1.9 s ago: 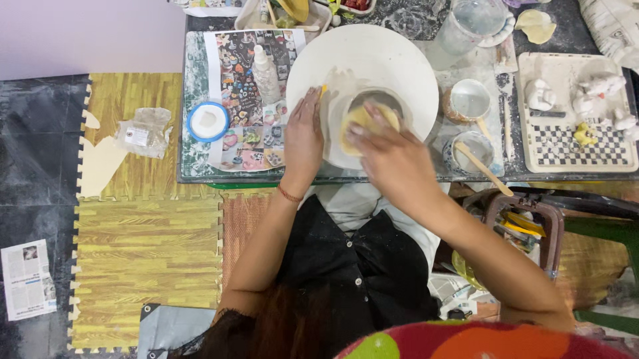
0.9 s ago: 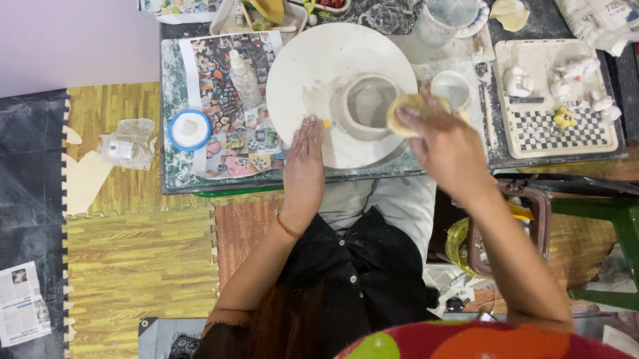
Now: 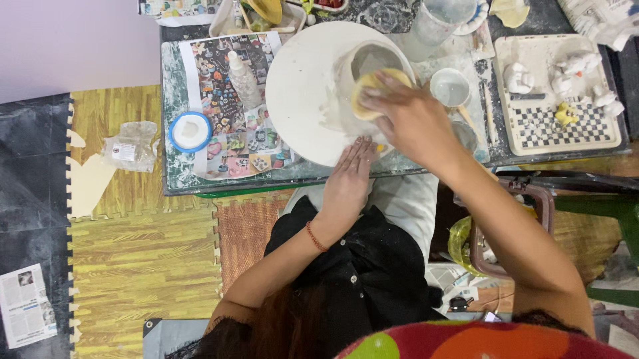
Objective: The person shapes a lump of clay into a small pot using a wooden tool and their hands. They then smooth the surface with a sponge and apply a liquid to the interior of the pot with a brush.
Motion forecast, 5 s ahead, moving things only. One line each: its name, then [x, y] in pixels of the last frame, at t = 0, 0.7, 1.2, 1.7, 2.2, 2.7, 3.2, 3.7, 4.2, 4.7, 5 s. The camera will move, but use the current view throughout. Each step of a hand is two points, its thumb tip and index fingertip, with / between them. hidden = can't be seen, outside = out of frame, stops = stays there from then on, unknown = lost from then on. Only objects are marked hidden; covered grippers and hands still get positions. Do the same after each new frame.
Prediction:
round yellow sponge: [379, 94] [392, 81] [424, 137] [465, 103] [415, 90] [389, 101] [377, 99] [370, 97] [371, 101] [374, 109] [375, 106]
small clay pot: [374, 72] [363, 111] [377, 94] [375, 89] [366, 115] stops
thin yellow sculpting tool: [379, 149] [306, 115] [341, 140] [350, 144] [302, 108] stops
left hand: [361, 171]/[368, 144] [299, 131]/[299, 115] [325, 160]/[331, 136] [338, 165]/[341, 144] [300, 126]/[296, 113] [297, 124]/[293, 108] [297, 125]/[293, 108] stops
right hand: [382, 116]/[368, 103] [393, 103]/[378, 88] [438, 143]/[418, 125] [480, 108]/[483, 88] [415, 80]/[407, 76] [374, 111]/[358, 79] [373, 108]/[368, 77] [384, 102]/[364, 63] [394, 107]/[358, 80] [386, 119]/[373, 97] [389, 117]/[373, 94]

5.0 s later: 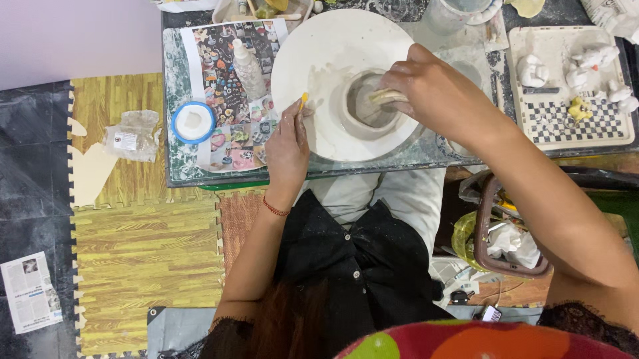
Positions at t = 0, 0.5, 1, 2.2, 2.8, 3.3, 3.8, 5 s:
round yellow sponge: [386, 97] [385, 103] [393, 95] [464, 79] [458, 87] stops
thin yellow sculpting tool: [304, 100] [303, 102] [304, 102] [341, 41] outside outside [334, 41] [331, 34]
blue paintbrush: hidden hidden hidden hidden hidden hidden [584, 217] [472, 102]
left hand: [300, 120]/[297, 101] [300, 120]/[297, 102] [301, 121]/[298, 103] [331, 59]/[334, 44] outside outside [323, 62]/[321, 49] [316, 89]/[336, 66]
right hand: [401, 109]/[384, 83] [401, 107]/[384, 89] [402, 108]/[394, 83] [453, 74]/[468, 54] outside unknown

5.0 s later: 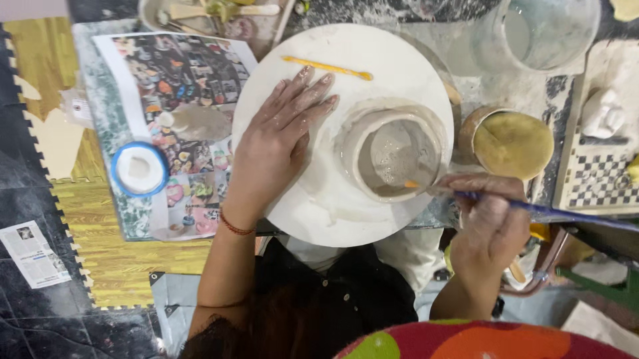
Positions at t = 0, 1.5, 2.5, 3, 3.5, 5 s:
blue paintbrush: [529, 207] [485, 217] [503, 188] [493, 203] [508, 191] [480, 154]
left hand: [303, 128]/[333, 100] [312, 121]/[338, 91] [310, 118]/[337, 84] [311, 113]/[337, 84] [310, 116]/[338, 83] [308, 120]/[335, 84]
right hand: [475, 183]/[474, 181] [420, 183]/[427, 191] [440, 164]/[456, 180] [440, 147]/[452, 164] [455, 134]/[459, 146] [415, 126]/[428, 134]

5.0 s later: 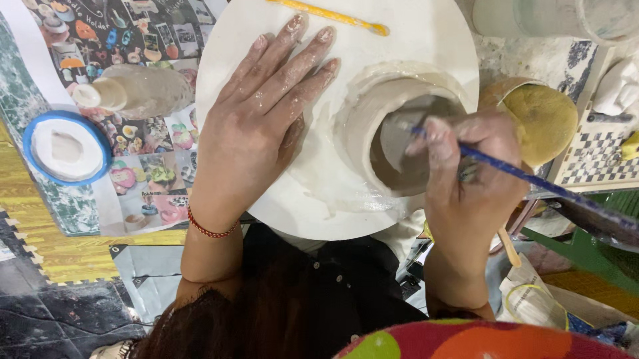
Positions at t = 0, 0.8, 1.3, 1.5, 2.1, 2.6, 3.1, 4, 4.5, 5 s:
blue paintbrush: [519, 174] [509, 203] [526, 185] [505, 226] [524, 179] [527, 200] [537, 184] [509, 202] [527, 188] [520, 162]
right hand: [437, 130]/[451, 140] [453, 143]/[469, 145] [474, 138]/[469, 140] [429, 174]/[429, 183] [483, 152]/[483, 150] [456, 146]/[458, 156] [464, 149]/[477, 166] [418, 164]/[425, 160] [450, 157]/[451, 166] [468, 133]/[465, 125]

